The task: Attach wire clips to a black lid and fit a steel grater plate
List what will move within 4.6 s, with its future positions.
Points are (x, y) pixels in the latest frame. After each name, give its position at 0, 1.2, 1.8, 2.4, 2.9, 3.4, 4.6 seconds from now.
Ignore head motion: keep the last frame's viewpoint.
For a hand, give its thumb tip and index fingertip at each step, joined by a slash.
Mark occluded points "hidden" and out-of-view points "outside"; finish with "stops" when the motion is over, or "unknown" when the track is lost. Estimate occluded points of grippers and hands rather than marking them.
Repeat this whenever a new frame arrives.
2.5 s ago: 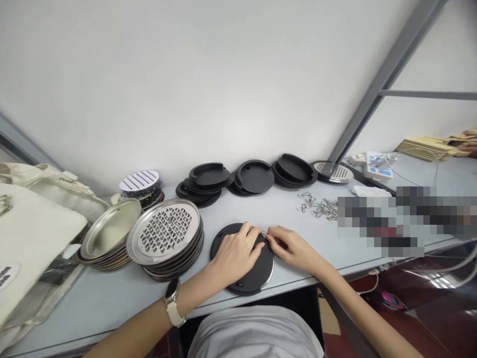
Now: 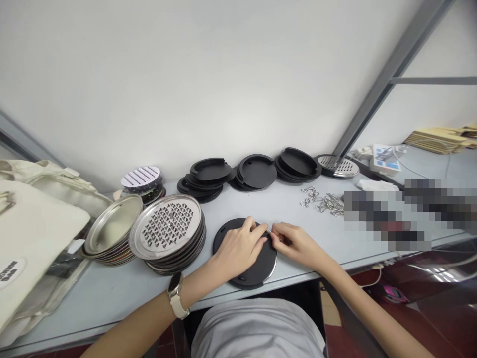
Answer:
right hand: (273, 236)/(281, 245) (273, 228)/(278, 239) (271, 235)/(280, 244) (271, 236)/(279, 244) (271, 232)/(275, 242) (269, 231)/(277, 242) (271, 224)/(279, 238)

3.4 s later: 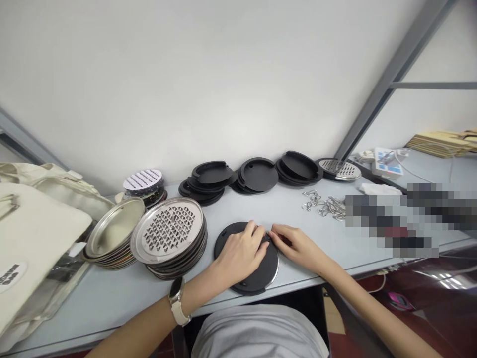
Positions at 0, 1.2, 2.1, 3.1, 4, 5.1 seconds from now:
small wire clip: (269, 232) (272, 228) (271, 237) (274, 239) (275, 241) (272, 235)
right hand: (271, 234)/(280, 246) (274, 228)/(282, 242) (275, 242)/(269, 239) (273, 242)/(273, 241) (274, 246)/(272, 239) (275, 242)/(272, 229)

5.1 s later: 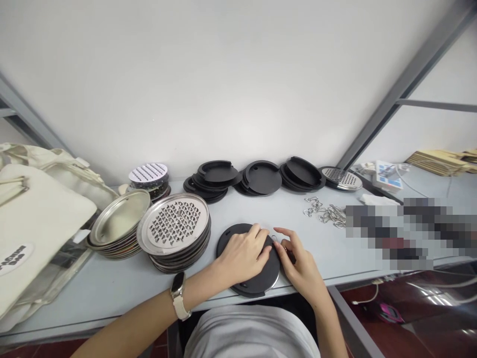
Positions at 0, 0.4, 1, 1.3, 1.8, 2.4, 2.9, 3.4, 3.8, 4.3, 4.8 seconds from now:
left hand: (269, 247)/(269, 236) (270, 248)/(269, 238) (269, 247)/(269, 226) (269, 247)/(270, 231) (270, 249)/(268, 241) (270, 248)/(270, 242) (270, 248)/(272, 242) (270, 249)/(273, 242) (270, 248)/(269, 239) stops
right hand: (278, 244)/(274, 232) (280, 243)/(279, 231) (283, 243)/(279, 233) (280, 244)/(276, 234) (278, 245)/(275, 245) (278, 244)/(278, 247) (281, 242)/(281, 240) (278, 245)/(272, 233) (278, 245)/(272, 235) (278, 245)/(270, 235) (279, 243)/(274, 231)

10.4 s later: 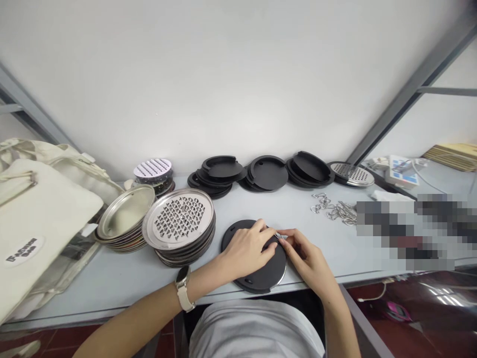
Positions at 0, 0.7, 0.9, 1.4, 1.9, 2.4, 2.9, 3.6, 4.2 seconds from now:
left hand: (274, 244)/(276, 236) (271, 243)/(273, 234) (271, 243)/(269, 236) (275, 249)/(270, 244) (275, 249)/(269, 246) (275, 250)/(269, 245) (276, 251)/(269, 245) (275, 249)/(268, 244) (269, 239)/(263, 235)
right hand: (283, 241)/(277, 232) (285, 241)/(279, 237) (284, 240)/(284, 244) (283, 239)/(284, 247) (284, 241)/(275, 236) (283, 246)/(276, 236) (281, 247)/(279, 238) (286, 240)/(287, 244) (286, 235)/(284, 225)

